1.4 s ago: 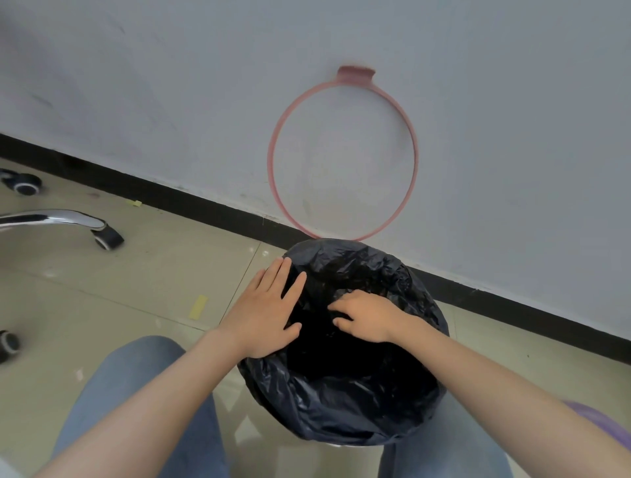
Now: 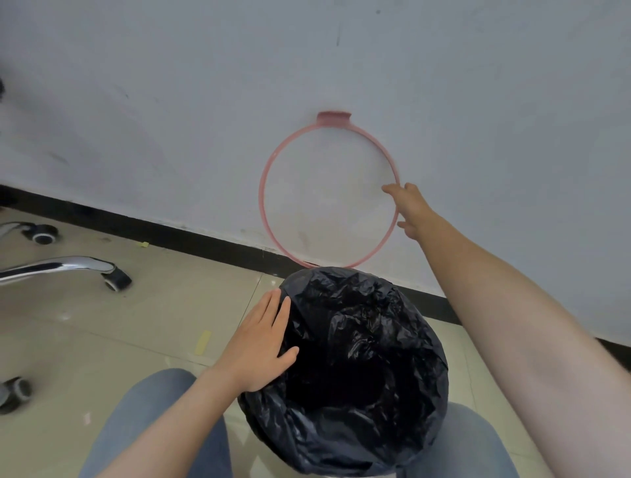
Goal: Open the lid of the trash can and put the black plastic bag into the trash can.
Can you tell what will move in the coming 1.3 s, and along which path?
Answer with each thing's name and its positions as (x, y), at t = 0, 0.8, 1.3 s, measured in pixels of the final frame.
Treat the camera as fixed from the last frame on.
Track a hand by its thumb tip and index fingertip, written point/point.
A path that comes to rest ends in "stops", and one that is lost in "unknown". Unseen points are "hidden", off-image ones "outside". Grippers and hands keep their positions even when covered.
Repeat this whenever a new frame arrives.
pink ring lid: (330, 195) (352, 364) (338, 303)
trash can lined with black plastic bag: (345, 371) (345, 371) (340, 310)
left hand: (301, 344)/(287, 290) (226, 308)/(275, 325) (276, 293)/(275, 293)
right hand: (382, 187)/(404, 184) (376, 437)/(353, 399) (335, 410)/(329, 365)

